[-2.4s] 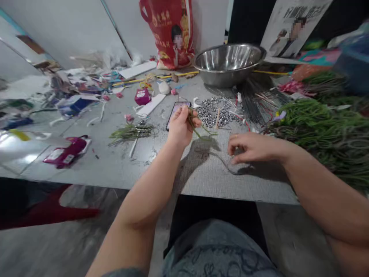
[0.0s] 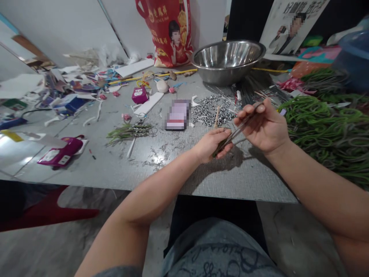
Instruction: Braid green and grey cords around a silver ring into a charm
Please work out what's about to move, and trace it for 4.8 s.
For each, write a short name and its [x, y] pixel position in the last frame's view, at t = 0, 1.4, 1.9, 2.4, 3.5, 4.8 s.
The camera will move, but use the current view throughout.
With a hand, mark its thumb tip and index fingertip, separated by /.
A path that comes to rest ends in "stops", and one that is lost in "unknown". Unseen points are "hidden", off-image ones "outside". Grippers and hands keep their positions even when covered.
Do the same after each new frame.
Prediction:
green cord: [219, 148] [215, 138] [218, 135] [223, 137] [221, 129] [219, 138]
grey cord: [238, 130] [229, 112] [226, 127] [223, 128] [222, 138] [215, 141]
left hand: [231, 130]/[228, 138] [208, 117]/[207, 126] [218, 122]/[215, 131] [225, 129]/[224, 139] [217, 120]/[213, 127] [218, 119]/[212, 127]
right hand: [263, 95]/[253, 116] [246, 106]/[245, 112] [227, 128]/[220, 127] [227, 131]/[216, 128] [226, 128]/[225, 114] [222, 144]/[216, 146]

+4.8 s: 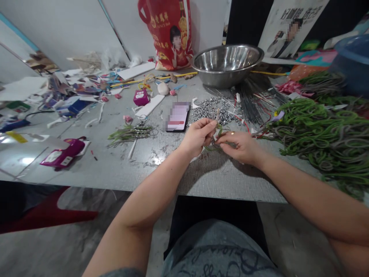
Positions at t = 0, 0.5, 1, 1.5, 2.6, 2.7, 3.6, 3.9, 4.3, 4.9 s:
green cord: [219, 139] [230, 125] [233, 127] [227, 129] [220, 142] [221, 142] [217, 138] [214, 133] [217, 132] [222, 129]
grey cord: [214, 142] [220, 135] [223, 134] [217, 137] [218, 140] [218, 140] [220, 135] [220, 141] [211, 142] [212, 159]
left hand: [218, 121]/[212, 129] [224, 126]/[217, 134] [224, 130]/[220, 135] [222, 129]/[220, 135] [222, 125]/[221, 134] [223, 127]/[222, 135] [215, 120]/[213, 130] [211, 120]/[207, 130] [205, 119]/[202, 129] [220, 126]/[210, 138]
right hand: [222, 145]/[215, 148] [228, 130]/[219, 114] [228, 131]/[223, 131] [223, 134]/[221, 131] [220, 147]/[229, 154] [220, 149]/[230, 155] [223, 138]/[224, 141] [222, 147]/[220, 150] [218, 163]/[221, 166] [223, 134]/[218, 129]

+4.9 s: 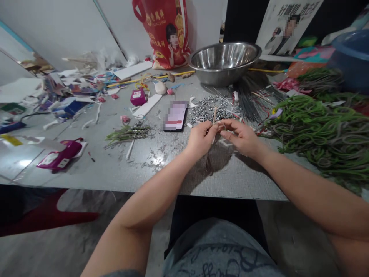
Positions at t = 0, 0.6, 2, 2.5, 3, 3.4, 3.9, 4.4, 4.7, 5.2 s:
green cord: [220, 128] [221, 130] [225, 136] [224, 133] [219, 131] [217, 140] [216, 141] [213, 146] [212, 148] [216, 141]
grey cord: [210, 158] [215, 156] [220, 150] [227, 139] [221, 138] [216, 161] stops
left hand: [218, 125]/[208, 137] [226, 128]/[218, 136] [228, 139]/[220, 143] [227, 140]/[217, 145] [217, 148]/[207, 150] [221, 158]/[204, 163] [215, 140]/[214, 140] [210, 143]/[204, 148] [211, 143]/[214, 140] [212, 141]/[216, 143]
right hand: [221, 133]/[216, 128] [226, 125]/[227, 131] [228, 120]/[234, 129] [220, 112]/[228, 121] [214, 113]/[220, 118] [220, 131]/[231, 138] [228, 134]/[222, 134] [225, 141]/[213, 143] [227, 142]/[213, 145] [226, 144]/[215, 146]

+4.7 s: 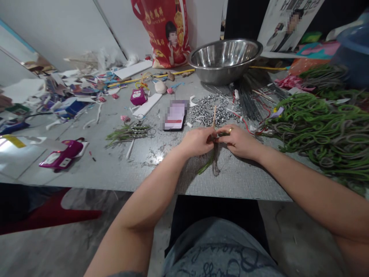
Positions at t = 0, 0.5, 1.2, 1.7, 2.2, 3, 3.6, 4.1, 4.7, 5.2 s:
green cord: [212, 148] [216, 141] [214, 136] [211, 132] [213, 134] [215, 134] [214, 135] [214, 135] [211, 136] [211, 135]
grey cord: [216, 160] [217, 160] [224, 155] [218, 148] [219, 154] [218, 155] [217, 157] [218, 156] [217, 153] [217, 152]
left hand: [211, 142]/[214, 139] [212, 140]/[216, 142] [211, 151]/[207, 152] [210, 155]/[202, 159] [208, 149]/[212, 142] [209, 150]/[211, 143] [216, 173]/[225, 156] [220, 171]/[229, 156] [219, 171]/[229, 160] [219, 169]/[228, 156]
right hand: [227, 142]/[213, 144] [226, 143]/[215, 145] [228, 146]/[228, 154] [234, 140]/[229, 149] [231, 151]/[224, 157] [225, 153]/[218, 157] [225, 121]/[222, 121] [224, 121]/[224, 124] [214, 136]/[218, 141] [214, 133]/[219, 138]

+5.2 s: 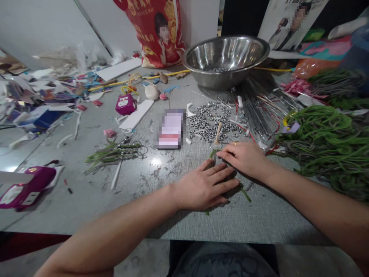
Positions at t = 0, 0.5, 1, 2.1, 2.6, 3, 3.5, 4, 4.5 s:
grey cord: [224, 177] [226, 183] stops
left hand: [228, 201]/[237, 183] [218, 181]/[216, 179] [219, 170]/[216, 163] [220, 155]/[210, 157] [220, 154]/[213, 159] [218, 156]/[217, 160] [213, 157]/[213, 157] stops
right hand: [219, 151]/[224, 156] [246, 182]/[233, 186] [232, 163]/[237, 168] [222, 158]/[209, 149] [221, 154]/[217, 158] [223, 158]/[223, 162] [225, 151]/[225, 154] [222, 153]/[221, 156] [222, 154]/[221, 156]

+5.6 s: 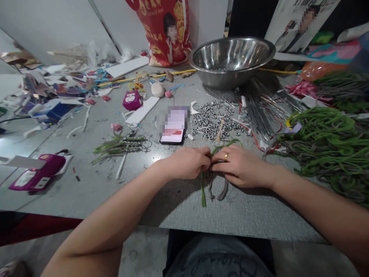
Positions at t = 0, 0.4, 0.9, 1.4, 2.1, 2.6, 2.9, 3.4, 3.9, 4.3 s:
grey cord: [225, 183] [223, 186] [223, 175] [223, 175] stops
left hand: [198, 166]/[203, 173] [197, 175]/[207, 175] [206, 151]/[204, 155] [207, 147]/[205, 151] [216, 153]/[221, 149] [213, 151]/[217, 154] [215, 154]/[220, 156] [220, 152]/[221, 155] [217, 152]/[217, 153] [216, 151]/[215, 153]
right hand: [222, 172]/[211, 172] [222, 177]/[210, 178] [228, 146]/[220, 153] [221, 150]/[222, 155] [220, 153]/[220, 156] [227, 141]/[225, 149] [224, 145]/[229, 162] [220, 147]/[227, 158] [220, 150]/[223, 156] [220, 152]/[222, 152]

